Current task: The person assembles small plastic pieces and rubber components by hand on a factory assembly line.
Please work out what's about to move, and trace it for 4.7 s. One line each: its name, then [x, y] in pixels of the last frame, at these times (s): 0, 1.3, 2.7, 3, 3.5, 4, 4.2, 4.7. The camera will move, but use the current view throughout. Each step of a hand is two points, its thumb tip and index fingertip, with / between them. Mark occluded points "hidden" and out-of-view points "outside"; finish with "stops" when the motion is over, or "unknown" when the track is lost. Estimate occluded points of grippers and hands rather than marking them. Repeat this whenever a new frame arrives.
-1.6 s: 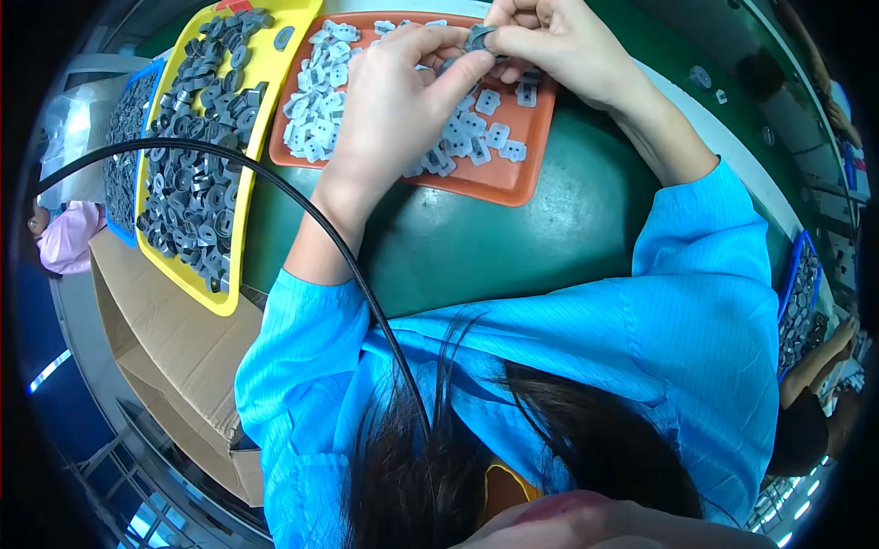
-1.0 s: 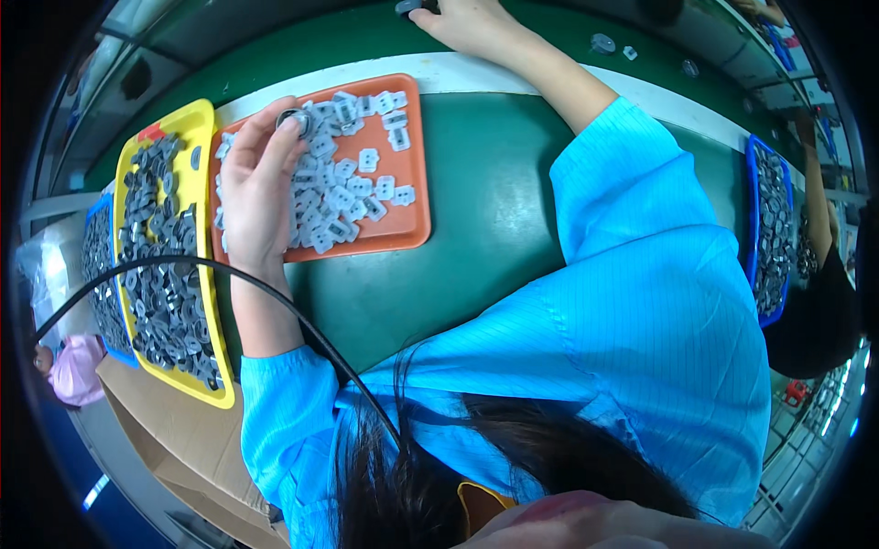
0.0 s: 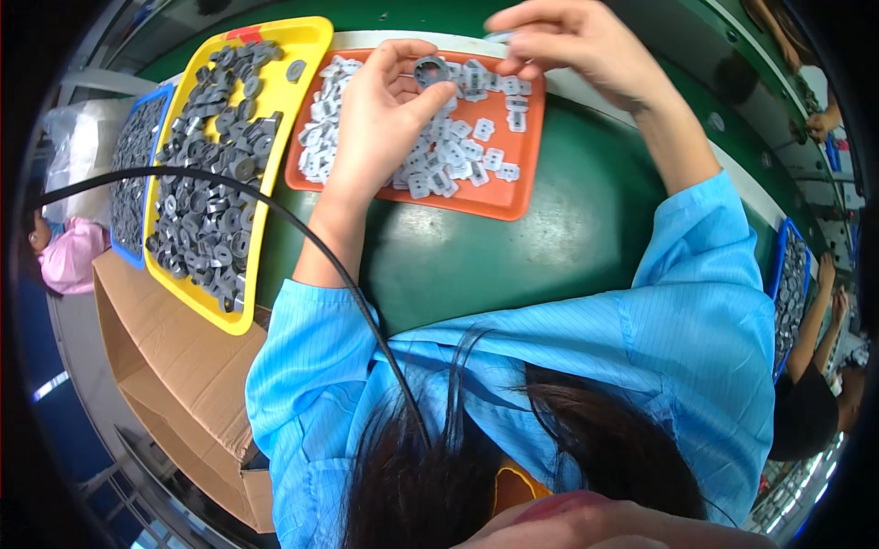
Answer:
dark gray round cap: [431, 71] [417, 51] [501, 11] [544, 22] [655, 70] stops
small white plastic insert: hidden hidden [501, 157] [501, 157] [510, 146] [427, 30] [421, 47] [409, 52]
left hand: [451, 89]/[432, 53] [432, 71]/[407, 41] [385, 39]/[387, 8] [298, 65]/[297, 58] [291, 40]/[299, 29] [427, 67]/[418, 28] [424, 69]/[405, 32] [424, 60]/[400, 31]
right hand: [501, 42]/[490, 43] [487, 126]/[487, 115] [504, 24]/[501, 11] [547, 14]/[551, 2] [499, 153]/[499, 135] [422, 41]/[427, 32] [408, 39]/[413, 39] [409, 44]/[417, 41]

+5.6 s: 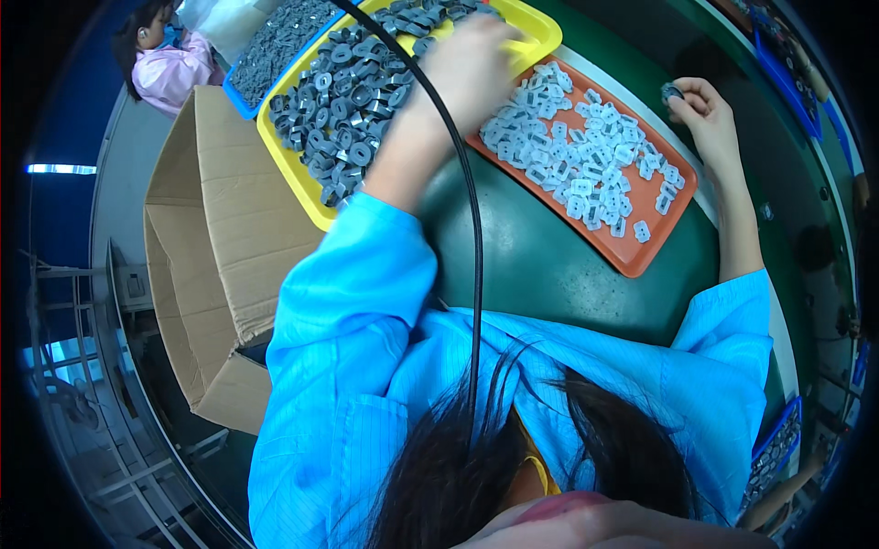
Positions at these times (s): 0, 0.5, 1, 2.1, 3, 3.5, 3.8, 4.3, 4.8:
dark gray round cap: [672, 93] [759, 199] stops
dark gray round cap: hidden hidden [576, 65] [605, 88] [605, 77] [611, 98] [607, 96] [607, 79] [610, 96]
dark gray round cap: hidden hidden [562, 89] [574, 100] [571, 87] [550, 81] [544, 77] [559, 85] [561, 95]
left hand: [504, 59]/[512, 37] [445, 39]/[451, 29] [555, 57]/[557, 41] [599, 114]/[599, 72] [601, 101]/[591, 61] [579, 84]/[581, 71] [569, 78]/[575, 65] [588, 91]/[585, 72] [586, 102]/[589, 82]
right hand: [664, 99]/[662, 88] [673, 92]/[675, 78] [589, 136]/[587, 125] [601, 87]/[606, 87] [606, 82]/[605, 80] [600, 97]/[593, 95] [599, 97]/[591, 92] [609, 84]/[607, 75] [607, 94]/[605, 89]

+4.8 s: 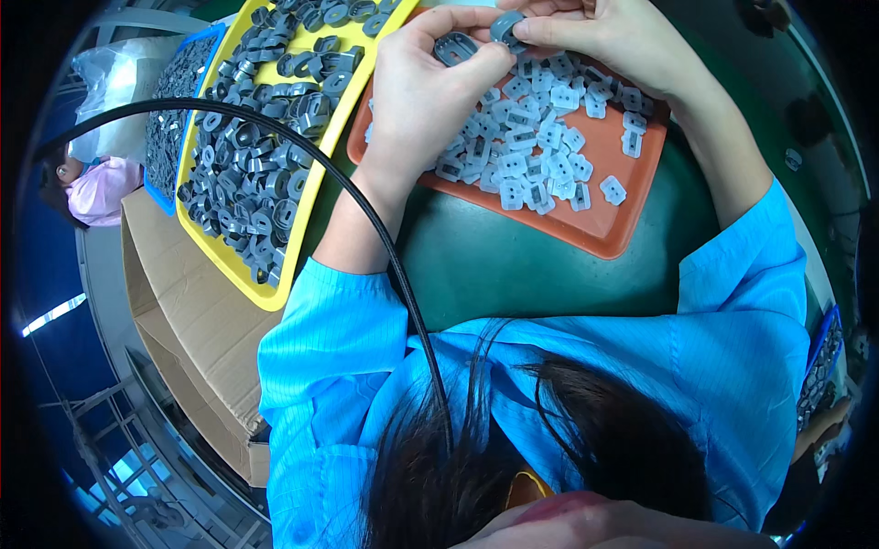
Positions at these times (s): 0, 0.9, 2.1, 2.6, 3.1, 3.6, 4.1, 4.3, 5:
dark gray round cap: [510, 30] [509, 37] [767, 143] stops
dark gray round cap: [455, 51] [435, 47] [442, 6] [453, 37] [494, 37] [500, 31] [541, 42] [548, 15] [640, 31]
small white plastic insert: hidden hidden [489, 98] [470, 20] [487, 39] hidden hidden hidden hidden
left hand: [488, 47]/[485, 21] [467, 36]/[469, 20] [436, 22]/outside [482, 39]/[457, 2] [502, 59]/[489, 25] [512, 54]/[492, 3] [515, 68]/[528, 12] [518, 43]/outside [338, 33]/[322, 27]
right hand: [511, 27]/[507, 21] [506, 49]/[505, 39] [497, 101]/[495, 86] [486, 25]/[483, 22] [493, 38]/[494, 21] [485, 31]/[483, 30] [526, 52]/[508, 38] [508, 23]/[495, 6] outside

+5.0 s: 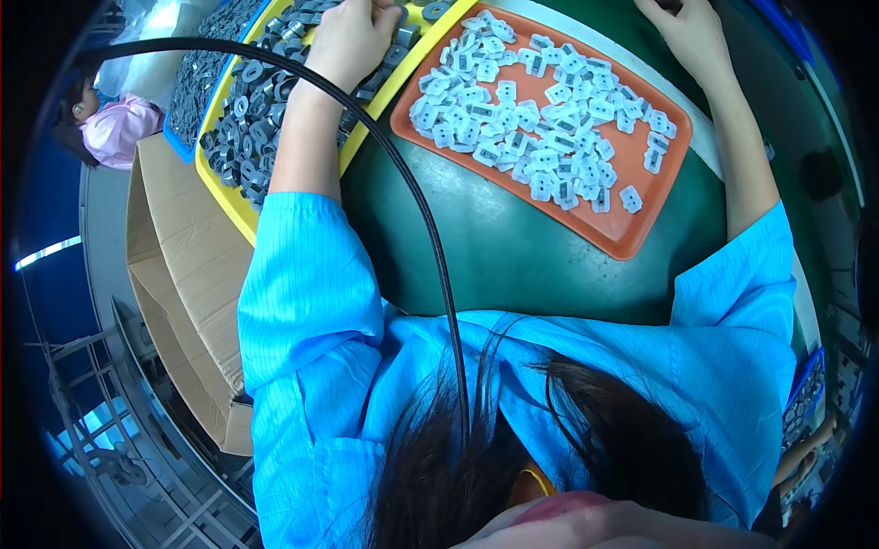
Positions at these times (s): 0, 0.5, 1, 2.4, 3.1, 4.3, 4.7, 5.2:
dark gray round cap: [672, 62] [726, 91] stops
dark gray round cap: hidden [498, 11] [490, 19] [563, 47] [599, 16] [705, 44] stops
dark gray round cap: hidden hidden hidden hidden hidden outside [483, 8] [517, 14]
dark gray round cap: hidden hidden hidden hidden hidden [446, 24] [458, 35] [486, 38]
left hand: [390, 13]/[374, 4] outside [505, 41]/[489, 1] [570, 70]/[575, 17] [573, 89]/[583, 33] outside [486, 32]/outside [517, 41]/[491, 6]
right hand: [637, 0]/outside [554, 56]/[552, 45] [542, 58]/[547, 49] [571, 29]/[566, 28] [604, 17]/[592, 5] [516, 46]/[505, 37] [517, 65]/[513, 54] [523, 17]/[527, 9]

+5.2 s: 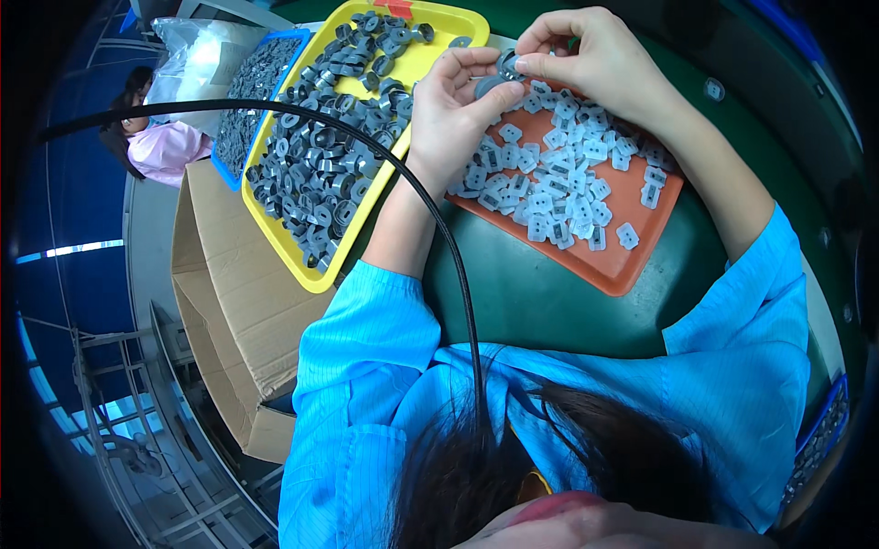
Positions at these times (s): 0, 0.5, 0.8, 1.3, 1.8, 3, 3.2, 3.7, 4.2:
dark gray round cap: [511, 65] [504, 57] [524, 69] [506, 39] [764, 162] stops
dark gray round cap: [490, 88] [483, 82] [487, 85] [462, 46] [436, 46] [513, 72] [540, 90] [552, 76] [589, 46]
left hand: [517, 89]/[494, 55] [517, 85]/[496, 45] [512, 84]/[503, 48] [427, 44]/[442, 33] [415, 46]/[426, 26] [540, 96]/[530, 47] [549, 103]/[537, 43] [515, 70]/[516, 27] [391, 57]/[373, 37]
right hand: [519, 66]/[525, 56] [516, 59]/[523, 51] [518, 68]/[519, 73] [515, 41]/[515, 35] [519, 93]/[545, 85] [520, 67]/[516, 61] [539, 77]/[526, 75] [552, 88]/[546, 79] [589, 38]/[594, 23]

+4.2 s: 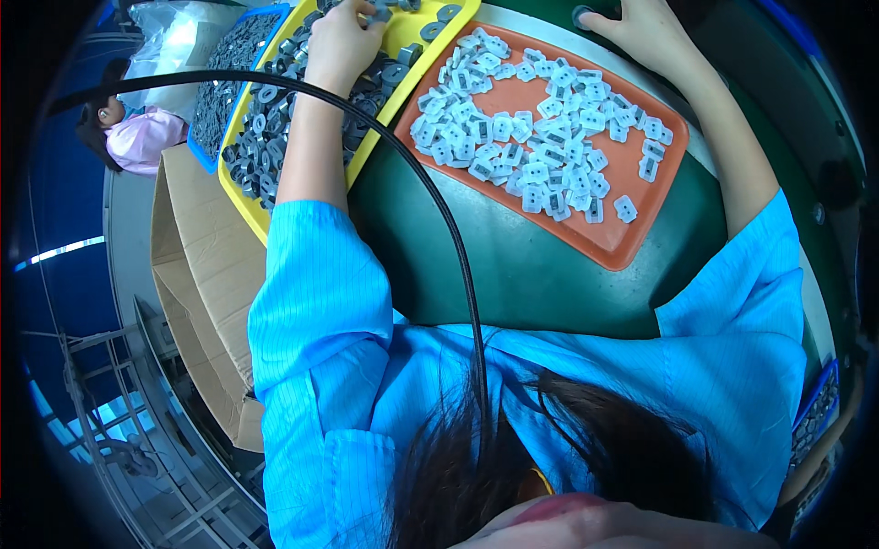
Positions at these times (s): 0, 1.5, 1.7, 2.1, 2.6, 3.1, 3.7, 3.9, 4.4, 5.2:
dark gray round cap: [582, 16] hidden hidden hidden [742, 129] stops
dark gray round cap: hidden [544, 34] [534, 27] [599, 36] [692, 65] stops
dark gray round cap: hidden [510, 47] [509, 31] [494, 18] [484, 26] [515, 33] [532, 39] [532, 41] [541, 46] [537, 34]
small white plastic insert: hidden hidden hidden hidden [529, 90] [517, 27] hidden hidden hidden hidden
left hand: [371, 30]/[353, 11] [533, 60]/[516, 26] [496, 21]/[496, 7] [458, 10]/outside [447, 21]/[462, 8] [481, 30]/[492, 18] [497, 30]/[518, 21] [501, 29]/[521, 21] [508, 35]/[515, 28] [542, 61]/[526, 18]
right hand: [582, 8]/outside [543, 36]/[541, 38] [537, 38]/[541, 25] [583, 9]/outside [541, 96]/[533, 82] [531, 26]/[541, 29] [532, 36]/[525, 35] [532, 41]/[530, 41] [528, 40]/[534, 48] [540, 35]/[530, 24]

